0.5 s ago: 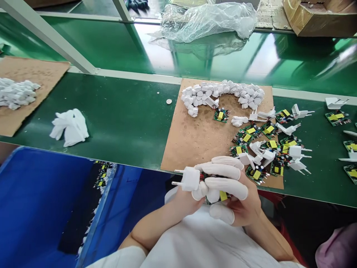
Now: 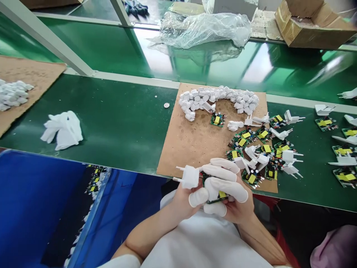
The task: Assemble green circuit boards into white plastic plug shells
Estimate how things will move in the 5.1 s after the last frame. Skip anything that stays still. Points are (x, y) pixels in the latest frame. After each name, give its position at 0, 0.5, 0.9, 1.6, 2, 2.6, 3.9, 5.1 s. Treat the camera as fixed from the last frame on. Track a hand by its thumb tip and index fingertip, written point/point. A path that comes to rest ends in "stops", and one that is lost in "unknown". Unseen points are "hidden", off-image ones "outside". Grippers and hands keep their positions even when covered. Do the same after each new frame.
green circuit board with white plug: (208, 186) (206, 175) (223, 119) (253, 61) stops
green circuit board with white plug: hidden hidden (220, 173) (221, 176) (222, 174) (192, 155) (200, 163) (211, 174)
white putty piece: (211, 191) (206, 177) hidden hidden hidden hidden hidden hidden
white putty clump: (235, 126) (235, 126) (235, 126) (235, 126) (234, 125) (233, 124) (220, 139) (209, 140)
right hand: (207, 209)/(206, 184) (200, 195)/(206, 166) (233, 108)/(222, 118) (297, 76)/(242, 83) (282, 125)/(244, 114) (234, 123)/(226, 120) (220, 140)/(218, 143) (212, 168)/(212, 162)

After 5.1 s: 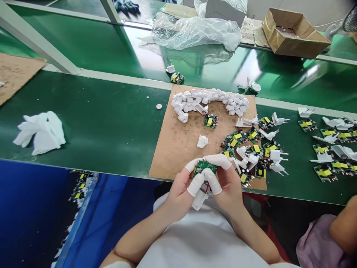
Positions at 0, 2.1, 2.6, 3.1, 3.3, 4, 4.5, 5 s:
green circuit board with white plug: (205, 175) (208, 180) (208, 179) (210, 181) (210, 182) (210, 181) (209, 182) (205, 184)
right hand: (205, 170)/(205, 164) (209, 178)/(205, 158) (212, 175)/(205, 161) (210, 180)/(204, 159) (204, 184)/(202, 161) (212, 182)/(204, 161) (203, 185)/(200, 164) (207, 176)/(199, 167)

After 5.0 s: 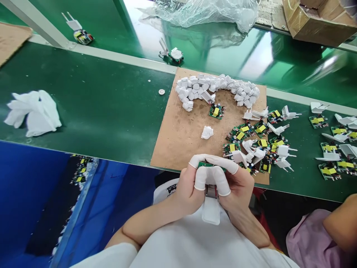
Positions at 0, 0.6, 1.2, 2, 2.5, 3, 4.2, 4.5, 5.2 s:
green circuit board with white plug: (211, 176) (209, 175) (214, 176) (217, 176) (213, 177) (214, 178) (215, 176) (214, 175) (216, 180)
white putty pad: (211, 173) (210, 172) (213, 173) (216, 174) (214, 174) (215, 175) (214, 172) (214, 173) (215, 180)
left hand: (204, 166)/(214, 161) (203, 160)/(214, 157) (206, 168)/(212, 148) unknown
right hand: (214, 168)/(205, 159) (214, 167)/(205, 157) (217, 172)/(209, 155) (216, 174)/(209, 159) (209, 178)/(204, 159) (213, 179)/(202, 161) (216, 178)/(210, 157) (212, 180)/(209, 159) (214, 174)/(208, 165)

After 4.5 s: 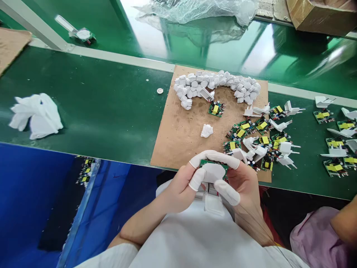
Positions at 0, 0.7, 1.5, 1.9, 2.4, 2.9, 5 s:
green circuit board with white plug: (213, 174) (215, 179) (196, 174) (183, 163) (178, 176) (183, 169) (197, 179)
small white putty clump: (186, 104) (186, 104) (186, 104) (186, 104) (186, 108) (196, 118) (200, 112)
left hand: (205, 170)/(216, 154) (208, 178)/(216, 154) (179, 172)/(210, 176) (179, 181)/(185, 149) (176, 186)/(181, 159) (179, 176)/(186, 155) (198, 191)/(196, 176)
right hand: (211, 179)/(207, 158) (212, 173)/(207, 164) (206, 186)/(202, 192) (200, 128)/(193, 113) (183, 105)/(186, 100) (206, 116)/(196, 119) (204, 199)/(194, 186)

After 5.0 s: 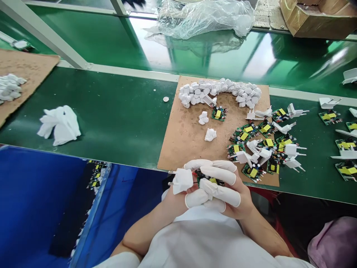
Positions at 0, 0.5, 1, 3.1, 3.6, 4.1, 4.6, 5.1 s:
green circuit board with white plug: (202, 181) (203, 184) (203, 184) (200, 174) (256, 56) (177, 63) stops
green circuit board with white plug: (242, 137) (242, 137) (242, 137) (242, 137) (242, 137) (243, 135) (198, 155) (182, 158)
left hand: (204, 193)/(201, 179) (201, 180)/(208, 173) (200, 183)/(208, 164) (195, 179)/(201, 172) (204, 177)/(215, 164) (219, 171)/(224, 166) (194, 152)/(223, 160) (175, 153)/(190, 142)
right hand: (210, 200)/(200, 187) (206, 197)/(207, 179) (210, 197)/(207, 190) (208, 196)/(197, 181) (241, 59)/(243, 63) (241, 135)/(235, 131) (218, 172)/(197, 169) (210, 118)/(204, 115)

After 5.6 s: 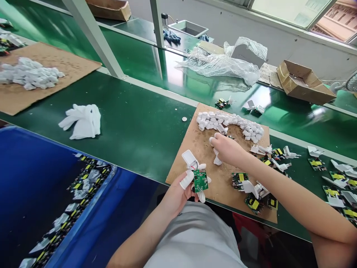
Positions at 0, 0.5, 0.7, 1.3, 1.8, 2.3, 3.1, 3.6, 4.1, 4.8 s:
green circuit board with white plug: (199, 177) (198, 177) (203, 177) (220, 190) (222, 189) (225, 191) (222, 187) (219, 186) (218, 183) (221, 184)
white putty piece: hidden (222, 149) (219, 184) (217, 203) (220, 200) (222, 201) (218, 196) (216, 191) (216, 188) (218, 193)
left hand: (194, 170)/(206, 166) (193, 174)/(202, 161) (197, 175)/(207, 169) (216, 192)/(220, 177) (222, 196)/(224, 185) (227, 199)/(228, 179) (222, 192)/(222, 184) (222, 192)/(218, 180) (214, 183)/(215, 171) (216, 185)/(219, 173)
right hand: (222, 149)/(213, 151) (219, 154)/(215, 154) (223, 188)/(212, 182) (214, 201)/(218, 179) (220, 205)/(216, 181) (219, 195)/(220, 182) (220, 194)/(213, 175) (227, 190)/(216, 176) (216, 191)/(214, 174) (220, 192)/(217, 185)

